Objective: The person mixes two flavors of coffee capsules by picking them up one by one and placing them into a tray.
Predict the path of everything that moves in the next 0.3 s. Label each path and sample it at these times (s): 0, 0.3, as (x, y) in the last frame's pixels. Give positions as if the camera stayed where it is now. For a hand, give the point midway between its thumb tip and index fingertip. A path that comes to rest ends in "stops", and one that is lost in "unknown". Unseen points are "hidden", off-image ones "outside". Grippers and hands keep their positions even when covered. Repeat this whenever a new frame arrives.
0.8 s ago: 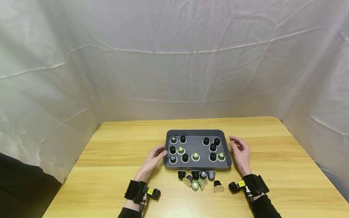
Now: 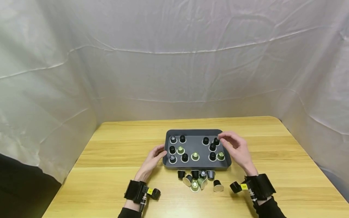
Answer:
right hand: (218, 139) (202, 158)

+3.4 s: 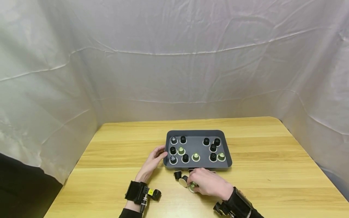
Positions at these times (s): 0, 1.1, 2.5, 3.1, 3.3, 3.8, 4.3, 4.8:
green coffee capsule: (193, 187) (196, 164) (203, 162) stops
left hand: (165, 150) (165, 150) (165, 150) (165, 151) (164, 151) (162, 154) (162, 163) (161, 177)
right hand: (189, 190) (192, 166) (201, 159) (212, 143) (217, 141) (224, 141) (227, 141) (228, 142)

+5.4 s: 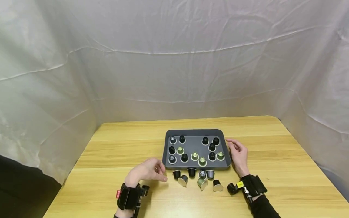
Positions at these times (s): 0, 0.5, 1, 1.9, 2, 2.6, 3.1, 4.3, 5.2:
gray coffee capsule: (183, 180) (183, 180) (184, 179) (184, 181) (184, 181) (184, 182) (184, 182) (188, 179) (190, 176)
left hand: (163, 178) (177, 176) (188, 182) (187, 186) (186, 185) (184, 185) (183, 186) (189, 181) (192, 179)

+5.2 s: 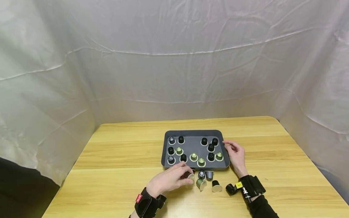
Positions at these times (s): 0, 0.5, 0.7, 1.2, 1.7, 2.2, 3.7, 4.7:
gray coffee capsule: (189, 177) (189, 175) (188, 173) (186, 171) (186, 169) (184, 167) (179, 151) (189, 146)
left hand: (191, 180) (191, 178) (191, 175) (191, 175) (190, 175) (189, 170) (181, 148) (190, 147)

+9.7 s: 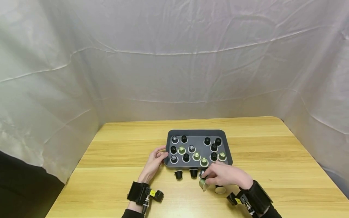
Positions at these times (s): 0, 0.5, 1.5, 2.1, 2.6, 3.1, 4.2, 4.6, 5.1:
gray coffee capsule: hidden hidden (209, 174) (211, 175) (215, 175) (219, 174) (220, 173) (223, 174) (233, 174)
right hand: (201, 181) (201, 184) (208, 178) (207, 179) (209, 180) (213, 179) (216, 176) (219, 176) (232, 174)

